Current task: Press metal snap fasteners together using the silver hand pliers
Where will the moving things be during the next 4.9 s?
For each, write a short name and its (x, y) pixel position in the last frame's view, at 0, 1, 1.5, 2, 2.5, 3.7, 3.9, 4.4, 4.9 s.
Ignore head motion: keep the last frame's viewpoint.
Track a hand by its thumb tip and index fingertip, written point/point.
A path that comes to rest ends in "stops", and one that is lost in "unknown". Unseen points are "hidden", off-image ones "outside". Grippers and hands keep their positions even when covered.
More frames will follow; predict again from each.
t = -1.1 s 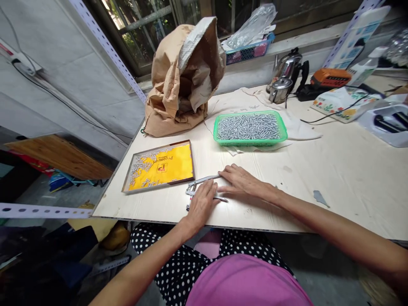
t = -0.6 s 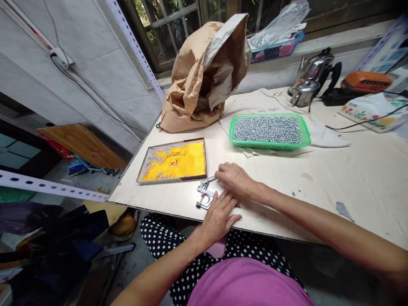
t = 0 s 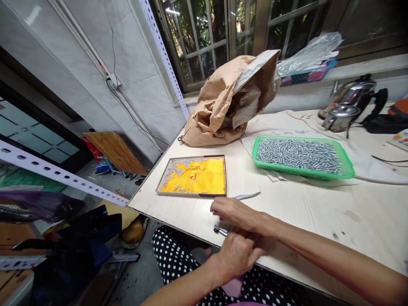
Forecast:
silver hand pliers: (232, 216) (232, 214) (232, 218) (233, 220) (233, 221) (254, 221) (251, 218) (234, 205) (228, 216)
small metal snap fastener: hidden hidden (217, 219) (220, 225) (220, 227) hidden hidden hidden hidden
left hand: (266, 256)/(264, 237) (185, 171)/(186, 172) (219, 220)/(217, 221) (222, 225)/(218, 230) (224, 230)/(216, 234) (254, 232)/(257, 215) (254, 221)/(249, 218) (252, 224)/(255, 211) (270, 254)/(266, 235)
right hand: (217, 210)/(215, 214) (249, 229)/(248, 229) (253, 228)/(251, 237) (252, 227)/(251, 235) (251, 240)/(244, 199) (262, 236)/(259, 218) (258, 221)/(260, 220) (256, 224)/(255, 204) (237, 201)/(236, 202)

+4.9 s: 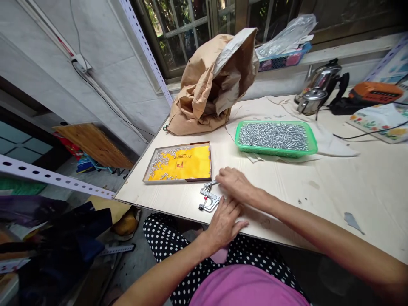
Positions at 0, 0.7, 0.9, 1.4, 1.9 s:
small metal snap fastener: hidden (218, 154) (263, 123) hidden hidden
left hand: (248, 223)/(245, 209) (162, 168)/(164, 171) (165, 164)/(165, 169) (164, 168)/(167, 167) (205, 200)/(203, 203)
right hand: (221, 183)/(220, 184) (220, 156)/(220, 159) (262, 122)/(267, 125) (225, 200)/(226, 201) (229, 201)/(225, 206)

